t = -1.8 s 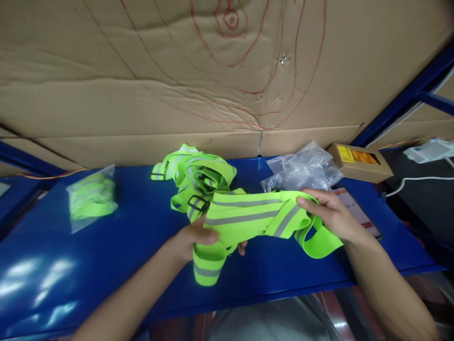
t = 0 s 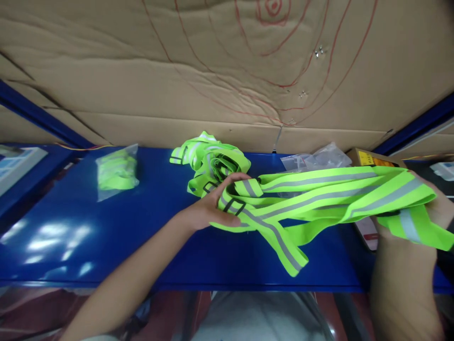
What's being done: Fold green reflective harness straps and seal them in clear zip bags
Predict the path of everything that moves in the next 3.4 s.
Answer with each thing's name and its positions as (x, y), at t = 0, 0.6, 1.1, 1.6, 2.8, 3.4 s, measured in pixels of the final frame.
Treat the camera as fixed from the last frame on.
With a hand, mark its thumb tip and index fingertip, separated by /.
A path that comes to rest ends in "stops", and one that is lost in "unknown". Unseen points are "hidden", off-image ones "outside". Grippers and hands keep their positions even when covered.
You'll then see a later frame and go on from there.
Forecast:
green reflective harness with black buckle: (319, 201) (283, 203) (282, 205) (272, 194) (280, 208) (275, 210)
left hand: (242, 224)/(250, 181) (257, 233)/(257, 179) (260, 230)/(261, 202) (241, 187)/(236, 178) (254, 212)/(259, 195) (250, 211)/(254, 205)

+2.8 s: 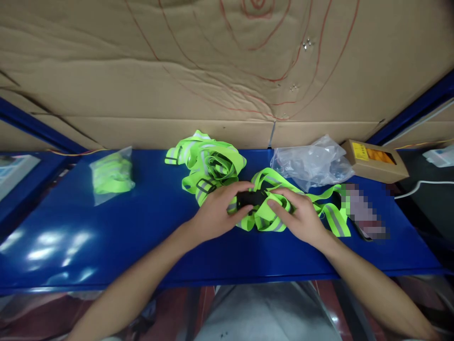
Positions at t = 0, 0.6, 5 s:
left hand: (250, 206)/(255, 190) (247, 206)/(250, 200) unknown
right hand: (271, 201)/(269, 195) (262, 209)/(258, 193) unknown

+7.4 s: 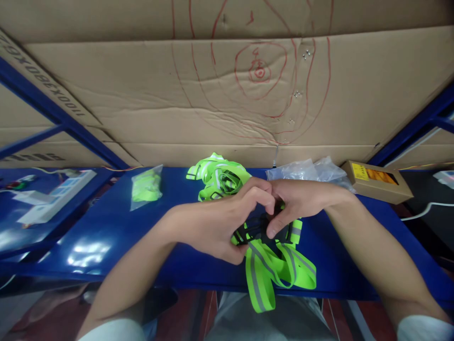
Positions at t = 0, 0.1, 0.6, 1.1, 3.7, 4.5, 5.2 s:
green reflective harness with black buckle: (273, 254) (273, 254) (273, 254) (273, 254) (246, 202) (247, 205) (248, 210)
left hand: (244, 249)/(270, 216) (243, 246)/(267, 216) (244, 247)/(264, 224) (251, 240)/(267, 214) unknown
right hand: (267, 243)/(275, 225) (265, 241)/(268, 224) (254, 235)/(243, 195) (246, 222)/(243, 186) (283, 155)/(284, 144) (277, 164)/(279, 154) (277, 162)/(280, 154)

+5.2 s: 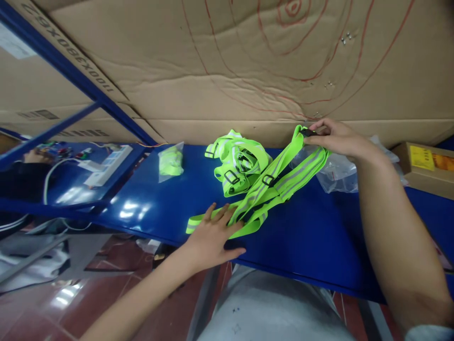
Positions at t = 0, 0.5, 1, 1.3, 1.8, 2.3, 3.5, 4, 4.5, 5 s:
green reflective harness with black buckle: (264, 191) (265, 189) (260, 200) (249, 217) (239, 220) (248, 217) (254, 220) (255, 220) (246, 219) (248, 222)
left hand: (239, 247)/(240, 224) (228, 237)/(233, 215) (214, 228)/(217, 226) (192, 218)/(201, 218) (294, 267)/(292, 217) (288, 286)/(286, 235) (312, 313)/(312, 245) (307, 274)/(312, 236) (306, 278)/(305, 233) (304, 283)/(299, 228)
right hand: (304, 140)/(308, 131) (307, 139)/(312, 130) (302, 162)/(307, 152) (309, 204)/(316, 189) (316, 223)/(325, 215) (322, 256)/(309, 228) (343, 281)/(312, 271) (341, 289)/(316, 275) (316, 269)/(315, 268) (310, 281)/(299, 264)

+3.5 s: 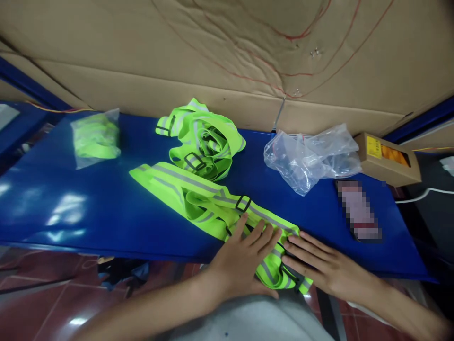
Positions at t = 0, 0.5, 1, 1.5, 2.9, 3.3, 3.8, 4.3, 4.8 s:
green reflective harness with black buckle: (223, 213) (224, 213) (213, 212) (216, 216) (211, 218) (231, 228) (230, 229) (217, 222) (239, 235)
left hand: (281, 302)/(284, 235) (277, 263)/(284, 225) (276, 267)/(277, 223) (274, 273)/(271, 218) (263, 272)/(260, 212) (247, 267)/(250, 207) (231, 226)/(237, 201) (223, 225)/(233, 203) (238, 232)/(244, 208)
right hand: (308, 264)/(282, 260) (307, 275)/(285, 265) (286, 258)/(285, 256) (280, 270)/(270, 255) (271, 278)/(255, 253) (273, 273)/(256, 261) (247, 291)/(249, 260) (232, 280)/(217, 240) (253, 296)/(244, 257)

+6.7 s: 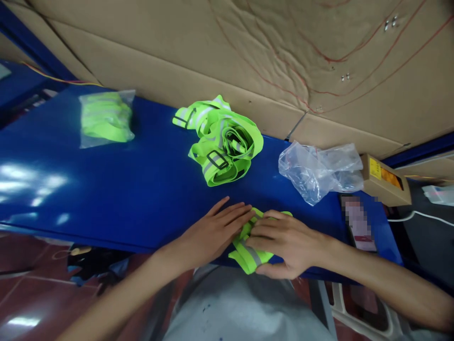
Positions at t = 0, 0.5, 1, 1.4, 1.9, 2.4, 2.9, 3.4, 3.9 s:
green reflective harness with black buckle: (254, 242) (236, 232) (236, 234) (244, 239) (262, 227) (276, 228) (322, 224) (383, 188) (410, 175)
left hand: (237, 231)/(257, 216) (218, 232)/(218, 207) (241, 242)/(234, 214) (254, 243)/(246, 226) (257, 237)/(245, 221) (272, 240)/(262, 212) (333, 252)/(317, 182) (295, 164)/(279, 138) (294, 175)/(289, 168)
right hand: (255, 274)/(246, 247) (223, 228)/(225, 215) (229, 227)/(235, 219) (235, 226)/(235, 211) (281, 241)/(275, 185) (285, 258)/(267, 218) (321, 245)/(304, 207) (381, 194)/(371, 175) (415, 175)/(406, 162)

